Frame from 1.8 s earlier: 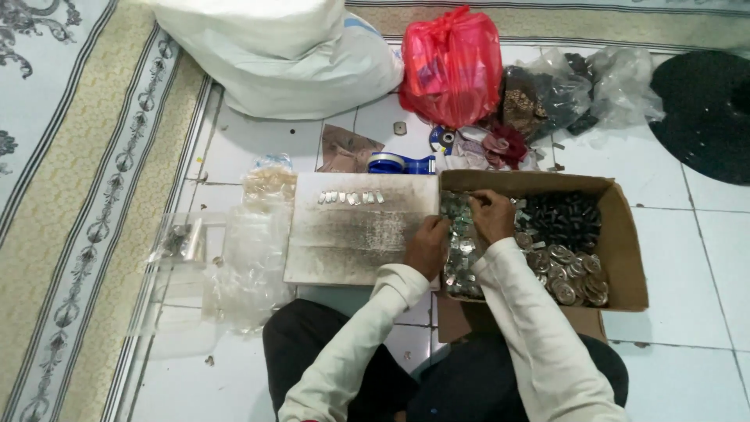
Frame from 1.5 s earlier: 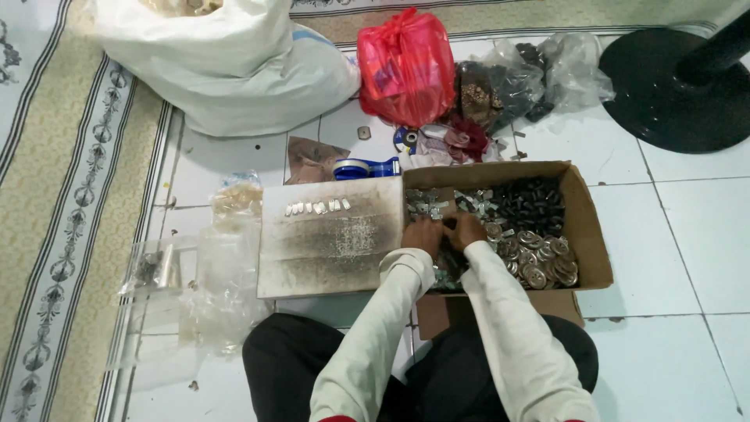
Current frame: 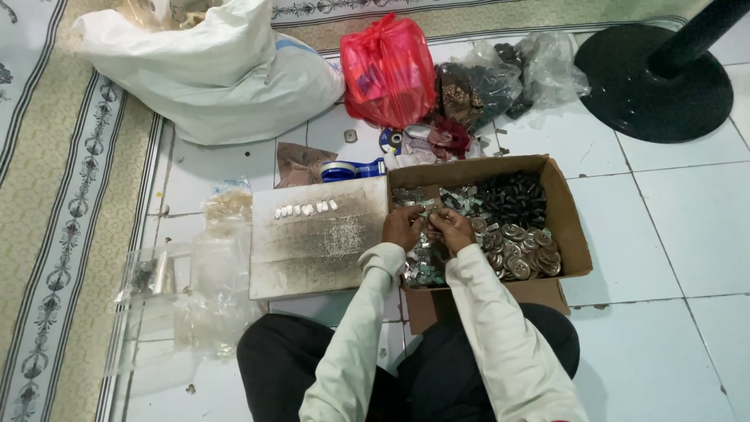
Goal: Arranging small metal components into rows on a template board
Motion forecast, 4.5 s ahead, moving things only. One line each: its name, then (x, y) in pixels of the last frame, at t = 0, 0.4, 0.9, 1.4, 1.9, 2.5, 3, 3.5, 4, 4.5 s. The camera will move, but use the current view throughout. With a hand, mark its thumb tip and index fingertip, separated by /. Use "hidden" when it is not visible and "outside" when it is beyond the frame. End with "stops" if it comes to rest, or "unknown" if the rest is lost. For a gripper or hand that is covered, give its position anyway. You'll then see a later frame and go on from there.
small silver metal clip: (420, 215) (421, 215) (389, 210) (342, 204) stops
small silver metal clip: (429, 211) (430, 210) (406, 207) (350, 198) stops
left hand: (420, 220)/(424, 210) (424, 219)/(424, 214) (392, 213)/(389, 207) (342, 207)/(337, 204) (340, 206)/(339, 203) (338, 206)/(335, 202) (423, 235)/(425, 241) (419, 237)/(418, 246) (418, 234)/(420, 235) (420, 233)/(421, 231)
right hand: (429, 216)/(431, 216) (427, 211)/(429, 209) (406, 207)/(413, 203) (351, 201)/(354, 195) (351, 201)/(349, 203) (357, 188)/(361, 201) (441, 240)/(439, 233) (435, 237)/(435, 237) (436, 241)/(428, 233) (429, 244)/(426, 241)

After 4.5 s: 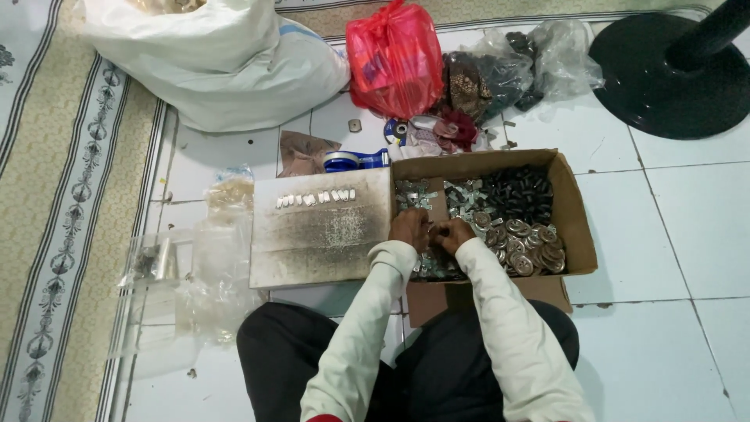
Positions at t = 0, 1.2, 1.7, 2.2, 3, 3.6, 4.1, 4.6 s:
small silver metal clip: hidden (426, 209) (428, 208) (417, 201) (357, 192) stops
small silver metal clip: hidden (433, 208) (439, 206) (435, 200) (363, 187) (362, 193) stops
left hand: (425, 226)/(427, 224) (424, 214)/(431, 205) (427, 215)/(428, 209) (416, 203)/(418, 197) (357, 196)/(354, 193) (403, 204)/(405, 200) (422, 225)/(417, 228) (418, 220)/(415, 202)
right hand: (434, 237)/(431, 234) (431, 213)/(431, 202) (439, 207)/(437, 203) (433, 207)/(437, 199) (366, 190)/(361, 183) (424, 218)/(419, 211) (431, 231)/(428, 219) (427, 225)/(422, 213)

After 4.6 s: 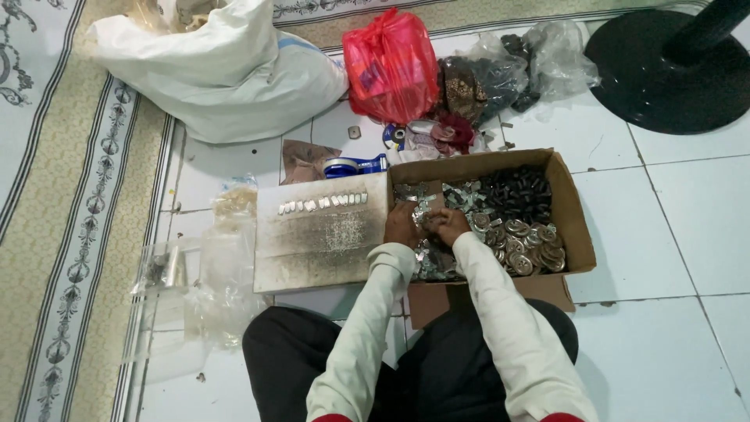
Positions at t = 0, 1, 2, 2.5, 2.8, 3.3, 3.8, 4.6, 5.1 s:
left hand: (421, 224)/(418, 207) (415, 214)/(419, 206) stops
right hand: (431, 230)/(426, 218) (424, 214)/(425, 209) (429, 227)/(430, 232) (431, 231)/(433, 234) (430, 229)/(433, 227) (429, 216)/(434, 211) (423, 215)/(427, 208) (438, 204)/(441, 205) (426, 212)/(432, 206)

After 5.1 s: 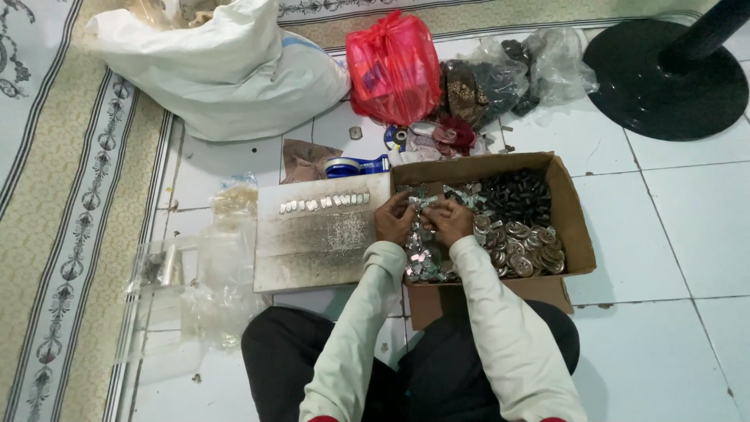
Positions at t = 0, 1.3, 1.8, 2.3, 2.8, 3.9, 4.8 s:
small silver metal clip: (414, 202) (298, 220) (296, 222) (295, 223) (281, 225) stops
small silver metal clip: (429, 203) (306, 219) (301, 222) (294, 223) stops
left hand: (415, 206)/(409, 191) (297, 221)/(296, 219) (297, 225)/(291, 219) (302, 228)/(295, 220) (411, 225)/(413, 219) (415, 215)/(418, 220) (422, 210)/(422, 210)
right hand: (423, 210)/(429, 204) (306, 219)/(313, 222) (304, 228)/(305, 223) (309, 219)/(309, 216) (433, 228)/(430, 211) (437, 214)/(441, 211) (435, 205)/(439, 201)

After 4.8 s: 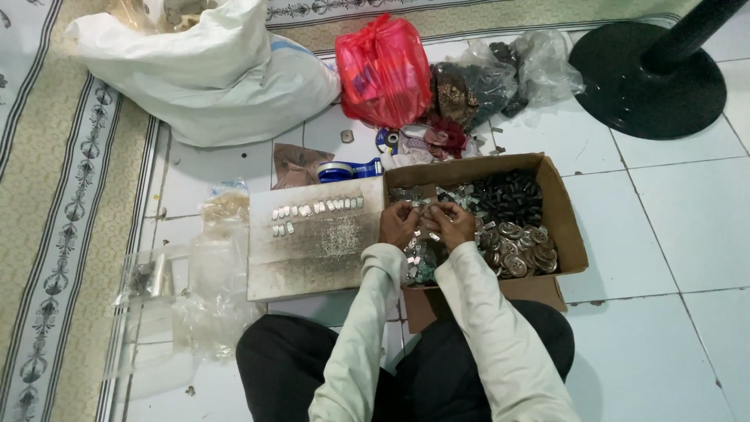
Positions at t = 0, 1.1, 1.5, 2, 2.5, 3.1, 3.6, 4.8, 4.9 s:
small silver metal clip: (416, 206) (315, 227) (300, 224) stops
small silver metal clip: (435, 205) (341, 223) (310, 222) (300, 226) (310, 222) stops
left hand: (418, 210)/(417, 210) (314, 232)/(313, 226) (301, 229)/(299, 226) (296, 231)/(292, 230) (305, 237)/(302, 234) (304, 236)/(301, 235) (351, 234)/(351, 231) (425, 227)/(421, 221) (426, 225)/(425, 223)
right hand: (430, 205)/(433, 201) (335, 227)/(341, 224) (306, 227)/(311, 225) (303, 230)/(306, 228) (316, 225)/(314, 220) (309, 224)/(310, 221) (405, 205)/(403, 198) (443, 219)/(441, 209) (446, 218)/(447, 210)

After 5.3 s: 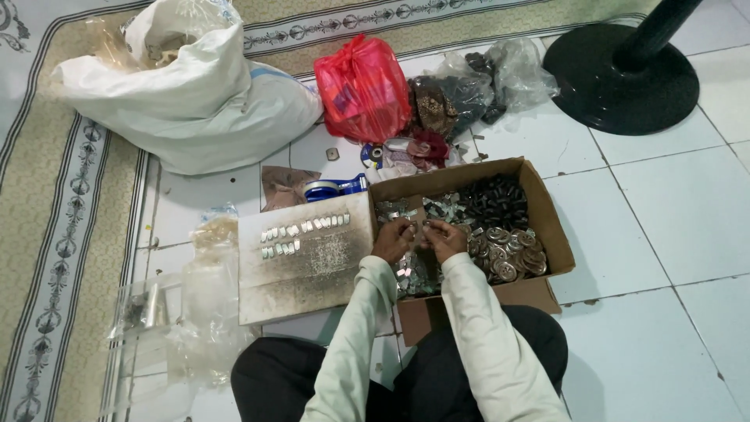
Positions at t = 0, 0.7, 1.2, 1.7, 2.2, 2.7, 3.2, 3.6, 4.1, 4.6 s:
small silver metal clip: (412, 229) (399, 224) (307, 242) stops
small silver metal clip: (425, 225) (420, 220) (327, 237) (315, 238) (323, 235) (316, 239) stops
left hand: (414, 229)/(417, 228) (398, 227)/(403, 221) (306, 247)/(305, 243) (310, 241)/(310, 240) (306, 245)/(302, 243) (306, 246)/(303, 244) (396, 235)/(399, 232) (401, 243)/(403, 251) (408, 238)/(412, 241) (405, 236)/(412, 225)
right hand: (422, 228)/(425, 222) (418, 223)/(422, 224) (326, 241)/(328, 238) (316, 236)/(318, 236) (328, 232)/(328, 228) (325, 241)/(332, 241) (427, 228)/(426, 222) (421, 240)/(419, 235) (418, 242)/(416, 237) (421, 233)/(419, 228)

